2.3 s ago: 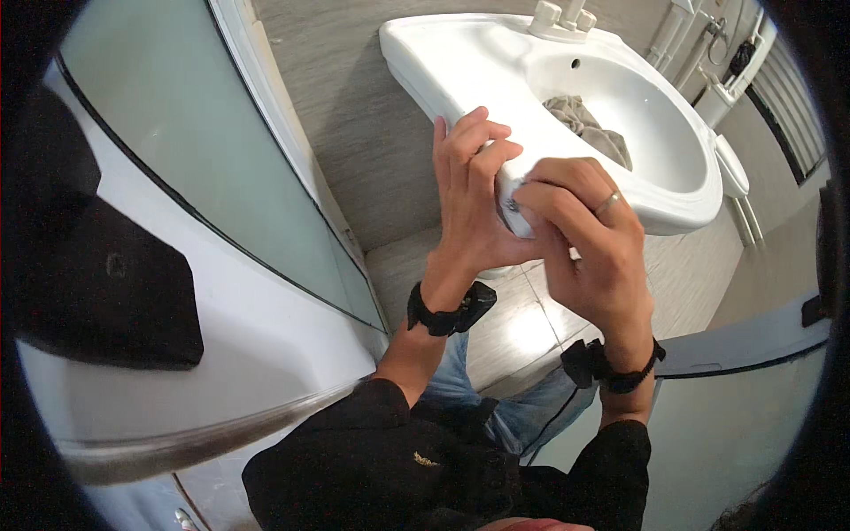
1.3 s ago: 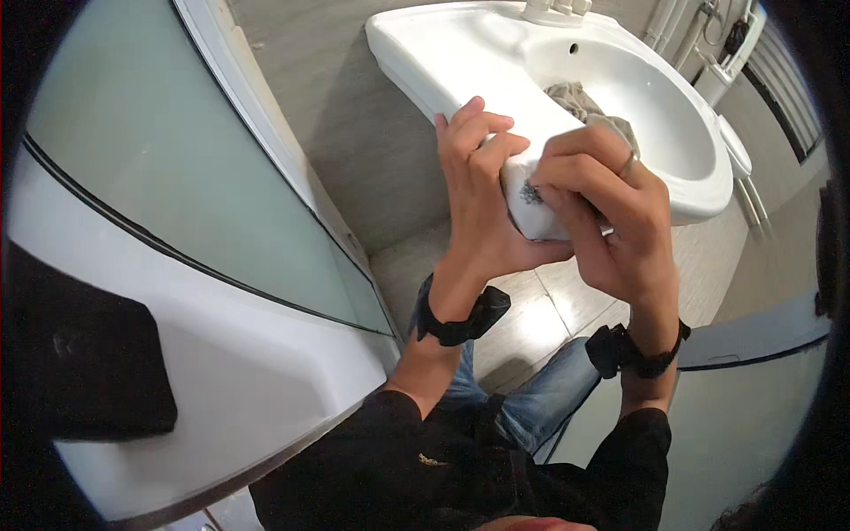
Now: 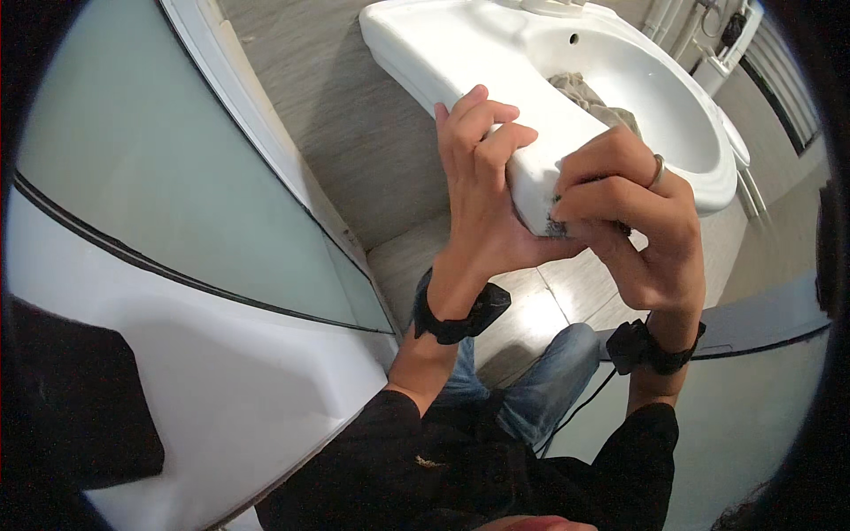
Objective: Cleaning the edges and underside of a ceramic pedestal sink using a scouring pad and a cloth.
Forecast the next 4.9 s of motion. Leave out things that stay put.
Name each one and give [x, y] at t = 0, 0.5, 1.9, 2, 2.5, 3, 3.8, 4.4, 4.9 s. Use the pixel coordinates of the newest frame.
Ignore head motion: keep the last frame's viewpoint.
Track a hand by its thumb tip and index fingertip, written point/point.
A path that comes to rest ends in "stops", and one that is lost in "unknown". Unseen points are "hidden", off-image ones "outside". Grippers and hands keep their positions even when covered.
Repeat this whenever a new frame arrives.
steel wool scouring pad: [556, 224] [614, 171] [663, 153] [661, 151] [667, 141] [673, 143] [712, 154] stops
left hand: [590, 229]/[535, 136] [582, 245]/[538, 137] [446, 96]/[416, 47] [454, 115]/[423, 62] [524, 215]/[478, 128] [571, 287]/[528, 212] [384, 80]/[399, 52] [373, 55]/[385, 44] [408, 88]/[414, 63]
right hand: [576, 217]/[570, 209] [595, 178]/[594, 161] [645, 137]/[644, 137] [641, 133]/[640, 133] [649, 128]/[648, 121] [652, 126]/[648, 110] [714, 148]/[708, 138] [720, 154]/[712, 147] [719, 153]/[711, 146]

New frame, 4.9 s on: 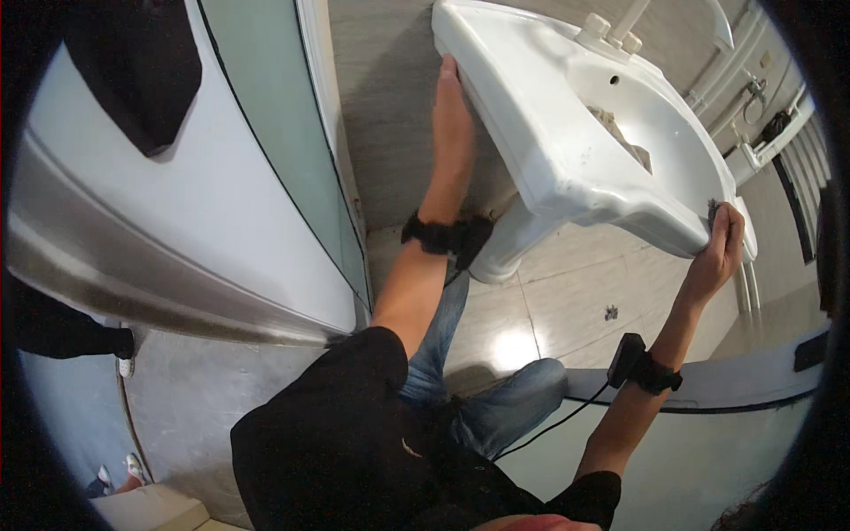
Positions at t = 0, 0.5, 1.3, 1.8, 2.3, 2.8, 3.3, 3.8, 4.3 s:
left hand: [450, 73]/[462, 58] [531, 283]/[515, 189] [466, 104]/[498, 91] [463, 180]/[513, 148] [438, 173]/[494, 146] [443, 210]/[521, 196] [462, 208]/[550, 207] [456, 198]/[550, 213] [586, 279]/[501, 151]

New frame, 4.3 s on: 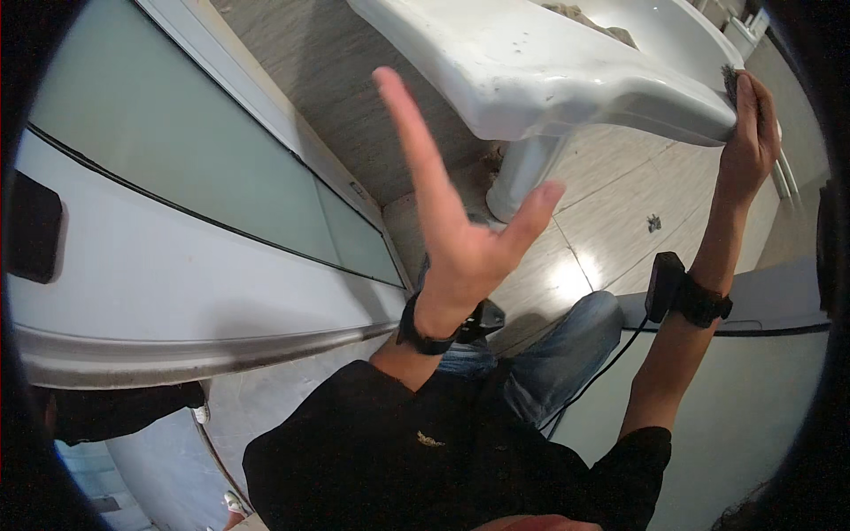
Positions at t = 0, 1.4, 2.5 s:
grey-beige cloth: [590, 23] [590, 23] [400, 75]
left hand: [569, 196]/[388, 85] [465, 144]/[395, 81] [372, 114]/[330, 80]
right hand: [741, 86]/[735, 68] [644, 52]/[634, 23] [471, 11]/outside

